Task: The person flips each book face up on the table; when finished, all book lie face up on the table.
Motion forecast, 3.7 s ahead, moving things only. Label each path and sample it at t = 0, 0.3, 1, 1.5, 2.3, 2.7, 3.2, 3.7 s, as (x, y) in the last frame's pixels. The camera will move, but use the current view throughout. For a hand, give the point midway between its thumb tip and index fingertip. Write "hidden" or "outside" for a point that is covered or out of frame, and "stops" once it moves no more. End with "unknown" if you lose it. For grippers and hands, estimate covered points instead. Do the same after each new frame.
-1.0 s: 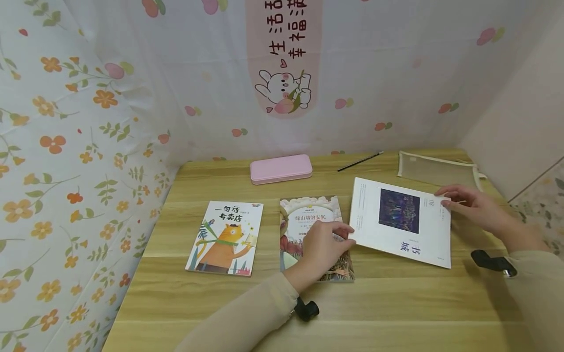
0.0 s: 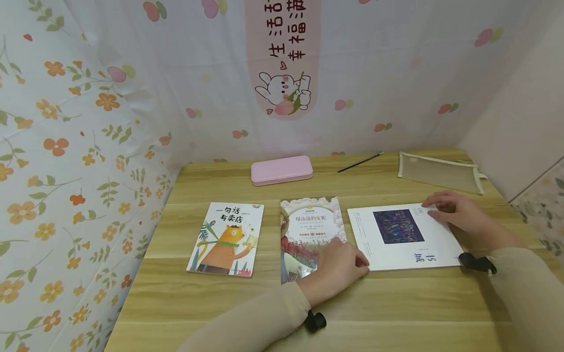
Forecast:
left hand: (372, 269) (368, 260) (357, 223) (357, 223) (359, 236) (362, 246) (366, 256) (371, 265)
right hand: (430, 208) (431, 211) (439, 240) (438, 244) (449, 226) (443, 218) (433, 211) (422, 207)

